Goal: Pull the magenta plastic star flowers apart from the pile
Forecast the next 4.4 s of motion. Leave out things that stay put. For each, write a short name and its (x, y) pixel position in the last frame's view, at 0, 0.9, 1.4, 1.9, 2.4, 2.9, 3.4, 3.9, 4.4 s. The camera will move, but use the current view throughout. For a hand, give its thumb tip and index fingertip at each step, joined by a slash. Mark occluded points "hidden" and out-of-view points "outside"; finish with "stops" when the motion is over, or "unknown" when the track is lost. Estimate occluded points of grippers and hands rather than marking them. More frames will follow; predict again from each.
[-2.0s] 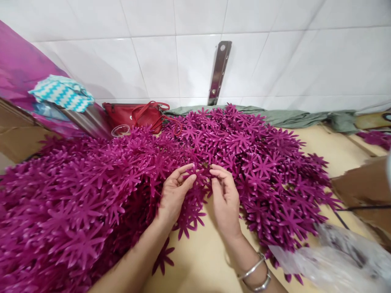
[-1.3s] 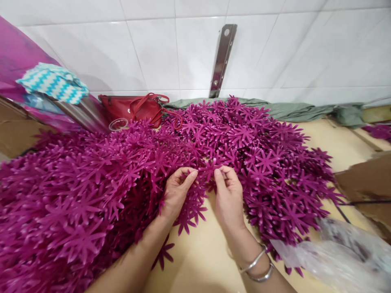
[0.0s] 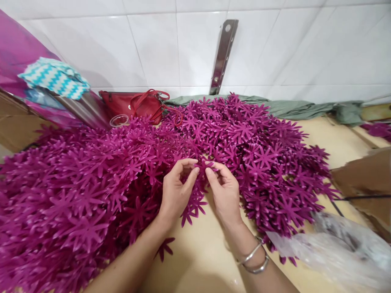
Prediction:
magenta plastic star flower: (202, 166) (192, 166) (184, 159) (199, 166) (179, 159) (173, 156) (169, 154) (184, 167) (193, 168)
magenta plastic star flower: hidden hidden (209, 163) (205, 166) (201, 168) hidden hidden hidden hidden
left hand: (198, 169)/(198, 161) (186, 163)/(186, 165) (172, 158)/(175, 158) (200, 169)/(196, 164) (178, 160)/(175, 163) (172, 161)/(173, 163) (169, 159)/(170, 161) (193, 165)/(191, 170) (197, 171)/(194, 174)
right hand: (206, 169)/(206, 165) (205, 170)/(204, 173) (219, 161)/(214, 162) (201, 169)/(205, 177) (203, 168)/(205, 169) (195, 175)/(199, 188) (190, 178)/(185, 173) (213, 168)/(204, 164) (202, 171)/(201, 167)

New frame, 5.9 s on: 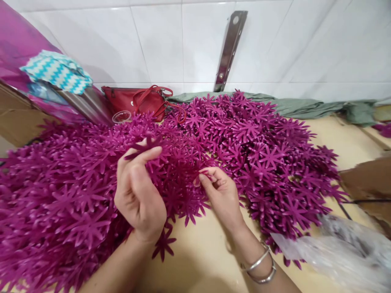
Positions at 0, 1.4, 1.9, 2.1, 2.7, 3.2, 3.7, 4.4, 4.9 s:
magenta plastic star flower: hidden (202, 167) (202, 167) (200, 167) (198, 170) (178, 156) stops
left hand: (147, 164)/(160, 148) (202, 171)/(202, 171) (202, 172)/(199, 172) (200, 171)/(197, 172) (205, 174)/(199, 170) (177, 161)/(176, 162) (176, 160)/(174, 161) stops
right hand: (199, 175)/(197, 176) (206, 170)/(206, 169) (210, 167)/(206, 171) (204, 170)/(203, 169) (202, 172)/(205, 174) (222, 162)/(221, 163) (203, 171)/(205, 164) (206, 171)/(204, 174) (201, 172)/(205, 173)

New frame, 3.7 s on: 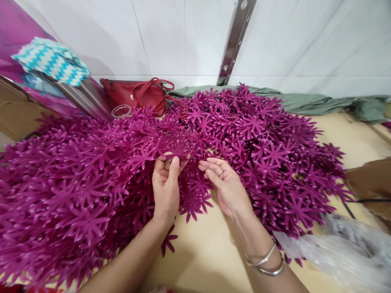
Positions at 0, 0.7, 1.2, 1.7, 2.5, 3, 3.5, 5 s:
magenta plastic star flower: (179, 152) (178, 152) (178, 152) (180, 160) (204, 164) (204, 165) (205, 164) (191, 160)
left hand: (178, 157)/(176, 157) (177, 157)/(175, 156) (176, 158)/(173, 157) (179, 166)/(177, 161) (207, 170)/(203, 166) (202, 168)/(199, 168) (202, 168)/(199, 167) (189, 162)/(187, 166)
right hand: (205, 167)/(207, 161) (208, 168)/(206, 170) (203, 168)/(207, 169) (184, 187)/(181, 187) (211, 166)/(209, 168) (211, 163)/(207, 162) (212, 163)/(209, 165) (208, 166)/(211, 167)

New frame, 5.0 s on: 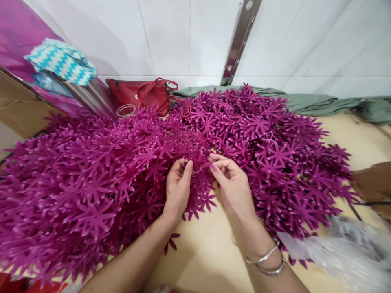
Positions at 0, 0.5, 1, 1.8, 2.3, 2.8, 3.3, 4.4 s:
magenta plastic star flower: (194, 159) (193, 157) (194, 158) (193, 163) (203, 166) (200, 163) (196, 161) (202, 167)
magenta plastic star flower: (208, 162) (222, 154) (217, 165) hidden hidden hidden hidden hidden
left hand: (192, 161)/(190, 165) (190, 162)/(188, 164) (192, 162)/(189, 164) (185, 167)/(183, 163) (204, 168)/(200, 171) (199, 165)/(195, 170) (195, 164)/(192, 169) (200, 171)/(201, 171)
right hand: (212, 165)/(215, 166) (221, 161)/(223, 159) (216, 162)/(220, 168) (192, 181)/(192, 176) (208, 168)/(207, 165) (221, 160)/(219, 162) (224, 157)/(223, 160) (228, 159)/(218, 160)

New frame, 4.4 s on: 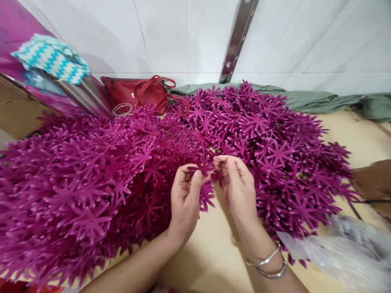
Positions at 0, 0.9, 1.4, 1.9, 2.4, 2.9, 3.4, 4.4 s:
magenta plastic star flower: (200, 168) (203, 170) (205, 170) (197, 168) (192, 167) (187, 161) (189, 164) hidden
magenta plastic star flower: hidden hidden hidden hidden (217, 165) (216, 163) (210, 171) (207, 172)
left hand: (198, 171)/(199, 171) (203, 170)/(202, 172) (203, 171)/(202, 171) (198, 169)/(196, 170) (191, 168)/(191, 169) (184, 163)/(183, 162) (194, 166)/(184, 162) (186, 166)/(176, 156)
right hand: (227, 159)/(217, 160) (207, 168)/(205, 171) (209, 166)/(205, 171) (212, 163)/(208, 162) (221, 159)/(218, 164) (215, 162)/(217, 164) (203, 169)/(209, 175) (205, 172)/(206, 180)

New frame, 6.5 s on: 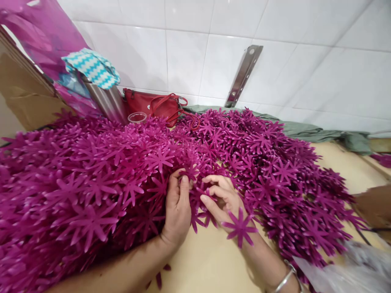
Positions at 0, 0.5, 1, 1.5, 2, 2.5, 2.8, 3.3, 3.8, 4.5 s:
magenta plastic star flower: (240, 227) (245, 228) (253, 218) (254, 218) (248, 224) (248, 222) (250, 220) (247, 225) (261, 213) (258, 215)
magenta plastic star flower: hidden (208, 182) (210, 183) (213, 181) (210, 183) (210, 184) (211, 183) (211, 182) (199, 175) (197, 173)
right hand: (203, 193)/(204, 198) (211, 186)/(212, 184) (218, 180)/(214, 180) (225, 177)/(213, 183) (214, 183)/(210, 182) (213, 184)/(211, 186) (215, 183)/(213, 185) (207, 189)/(212, 181) (224, 178)/(224, 175) (218, 180)/(222, 185)

